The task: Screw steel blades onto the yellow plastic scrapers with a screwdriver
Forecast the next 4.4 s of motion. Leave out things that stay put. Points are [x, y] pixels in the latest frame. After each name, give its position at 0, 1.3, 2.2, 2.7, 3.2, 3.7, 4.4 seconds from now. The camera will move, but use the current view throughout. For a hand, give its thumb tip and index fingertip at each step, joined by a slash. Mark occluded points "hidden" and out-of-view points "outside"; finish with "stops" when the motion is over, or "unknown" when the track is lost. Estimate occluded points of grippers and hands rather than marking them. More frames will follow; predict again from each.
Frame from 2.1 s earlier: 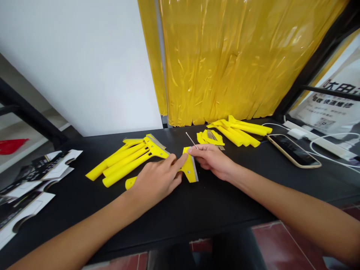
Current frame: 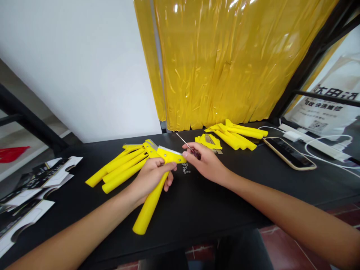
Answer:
small red-handled screwdriver: [188, 146] [187, 152] [184, 154] [184, 153] [185, 151] [183, 155] [185, 150]
yellow scraper with steel blade: [157, 184] [150, 173] [145, 169] [146, 165] [146, 162] stops
left hand: [178, 163]/[175, 170] [168, 153]/[163, 162] [162, 152]/[158, 162] [162, 151]/[162, 151] [161, 150]/[162, 147] [158, 149]/[161, 141] [159, 149]/[160, 143]
right hand: [185, 154]/[183, 150] [190, 155]/[182, 152] [186, 153]/[187, 165] [185, 153]/[186, 159] [186, 154]/[188, 157] [185, 154]/[185, 167] [186, 152]/[189, 159]

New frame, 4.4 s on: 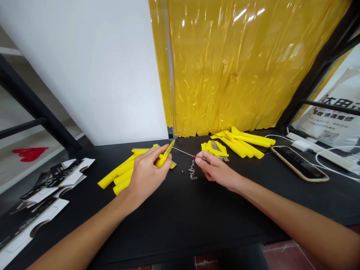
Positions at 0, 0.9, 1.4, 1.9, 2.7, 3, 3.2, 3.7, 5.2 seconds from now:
small red-handled screwdriver: [193, 156] [193, 159] [193, 160] [192, 160] [249, 132] [249, 135] [247, 134] [232, 131] [214, 142]
yellow scraper with steel blade: [157, 165] [158, 166] [155, 163] [159, 159] [140, 169] [134, 172] [132, 173] stops
yellow plastic scraper handle: hidden hidden hidden hidden hidden hidden hidden [218, 143] [168, 195]
left hand: [169, 154]/[170, 149] [168, 161]/[167, 157] [168, 156]/[167, 154] [166, 157]/[169, 151] unknown
right hand: [195, 158]/[197, 165] [197, 159]/[198, 167] [196, 162]/[198, 172] [195, 160]/[196, 171] [245, 133]/[241, 128] [241, 141]/[241, 136] [241, 137]/[242, 134] [215, 136]/[211, 143] [213, 146]/[217, 145]

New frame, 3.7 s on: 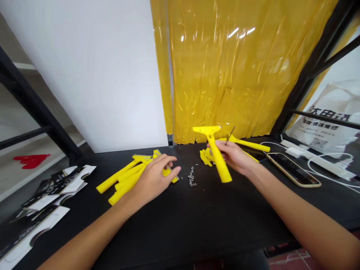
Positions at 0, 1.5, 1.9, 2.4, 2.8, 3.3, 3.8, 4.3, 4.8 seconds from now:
small red-handled screwdriver: [228, 139] [212, 149] [215, 143] [208, 157] [204, 165] [211, 151] [216, 158] [218, 149] [213, 151]
yellow plastic scraper handle: [216, 151] [169, 201] [168, 202] [168, 203] [168, 204] stops
steel scraper blade: hidden hidden [212, 148] [195, 174] [192, 178] stops
yellow plastic clamp plate: hidden hidden hidden hidden hidden [212, 162] [214, 164] [205, 160] [203, 167]
left hand: [179, 167]/[178, 162] [187, 174]/[183, 184] [189, 178]/[183, 186] [190, 179]/[188, 185] [193, 181]/[187, 190] [193, 182]/[184, 198] [194, 182]/[184, 198] stops
right hand: [213, 144]/[209, 150] [211, 153]/[216, 152] [212, 152]/[215, 152] [195, 168]/[193, 165] [190, 174]/[190, 172] [205, 156]/[210, 163] [212, 169]/[220, 166] [205, 158]/[208, 157] [202, 164]/[203, 157]

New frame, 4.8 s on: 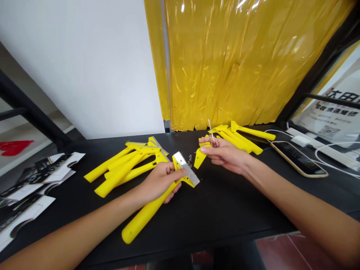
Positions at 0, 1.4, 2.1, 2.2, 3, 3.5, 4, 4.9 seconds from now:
small red-handled screwdriver: [213, 138] [197, 152] [195, 159] [194, 159] [192, 165] [193, 159] stops
yellow plastic clamp plate: [201, 155] [193, 167] [189, 165] [189, 165] [186, 167] [186, 168] [185, 171] [186, 174]
left hand: [189, 171]/[180, 186] [189, 171]/[184, 184] [185, 168]/[183, 177] [184, 167]/[182, 177] [180, 167]/[180, 183] [188, 167]/[179, 183] [190, 171]/[181, 184] [190, 174]/[185, 185]
right hand: [200, 152]/[201, 145] [189, 163]/[195, 164] [187, 168]/[184, 163] [187, 168]/[183, 164] [185, 172]/[179, 162] [187, 168]/[183, 168] [186, 172]/[192, 170] [189, 168]/[191, 174]

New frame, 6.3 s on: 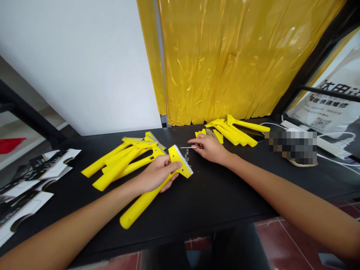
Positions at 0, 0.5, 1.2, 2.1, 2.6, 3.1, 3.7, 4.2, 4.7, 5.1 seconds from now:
small red-handled screwdriver: [196, 147] [197, 141] [196, 151] [194, 156] [193, 168] [192, 170] [186, 158] [193, 147] [195, 146] [198, 152]
yellow plastic scraper handle: [156, 187] [155, 188] [152, 177] [153, 178] [153, 184] [154, 187] [150, 189] [156, 167] [149, 165] [151, 166]
steel scraper blade: [184, 159] [183, 159] [171, 146] [172, 147] [174, 148] [176, 150] [184, 162] [189, 152] [175, 150] [173, 139]
yellow plastic clamp plate: [179, 162] [179, 162] [168, 150] [168, 151] [171, 153] [173, 155] [179, 164] [184, 153] [172, 153] hidden
left hand: [183, 163]/[176, 174] [183, 164]/[175, 176] [171, 152]/[167, 162] [172, 152]/[167, 161] [176, 156]/[171, 166] [178, 159]/[173, 169] [177, 165]/[172, 171] [177, 166]/[179, 155] [171, 159]/[171, 161] [169, 145]/[162, 146]
right hand: [194, 147]/[188, 144] [190, 145]/[190, 147] [193, 156]/[194, 157] [190, 160]/[190, 160] [185, 163]/[181, 161] [186, 164]/[182, 167] [179, 168]/[189, 173] [184, 153]/[193, 160] [189, 155]/[190, 155] [194, 159]/[196, 159]

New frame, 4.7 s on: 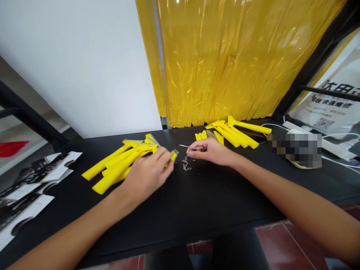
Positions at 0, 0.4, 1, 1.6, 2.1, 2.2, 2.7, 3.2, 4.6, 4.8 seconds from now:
small red-handled screwdriver: [195, 149] [199, 154] [191, 159] [192, 160] [192, 137] [198, 144] [202, 148] [200, 148] [188, 147] [190, 147]
yellow plastic scraper handle: [150, 168] [152, 169] [162, 186] [163, 191] [163, 186] [164, 187] [164, 186] [165, 184] [148, 169] [148, 169]
steel scraper blade: [175, 153] [173, 142] [189, 159] [190, 161] [189, 156] [189, 156] [188, 155] [185, 153] hidden hidden
left hand: [172, 162]/[171, 163] [170, 148]/[162, 148] [186, 164]/[181, 166] [187, 167]/[184, 169] [183, 160]/[181, 166] [182, 159]/[181, 164] [182, 158]/[181, 165] [182, 158]/[178, 162] [162, 150]/[163, 147] [163, 150]/[163, 147]
right hand: [189, 158]/[190, 158] [195, 162]/[197, 162] [186, 163]/[188, 163] [185, 164]/[188, 164] [197, 145]/[189, 137] [198, 148]/[194, 138] [199, 152]/[201, 150] [196, 154]/[199, 150] [193, 146]/[194, 152] [192, 147]/[195, 153]

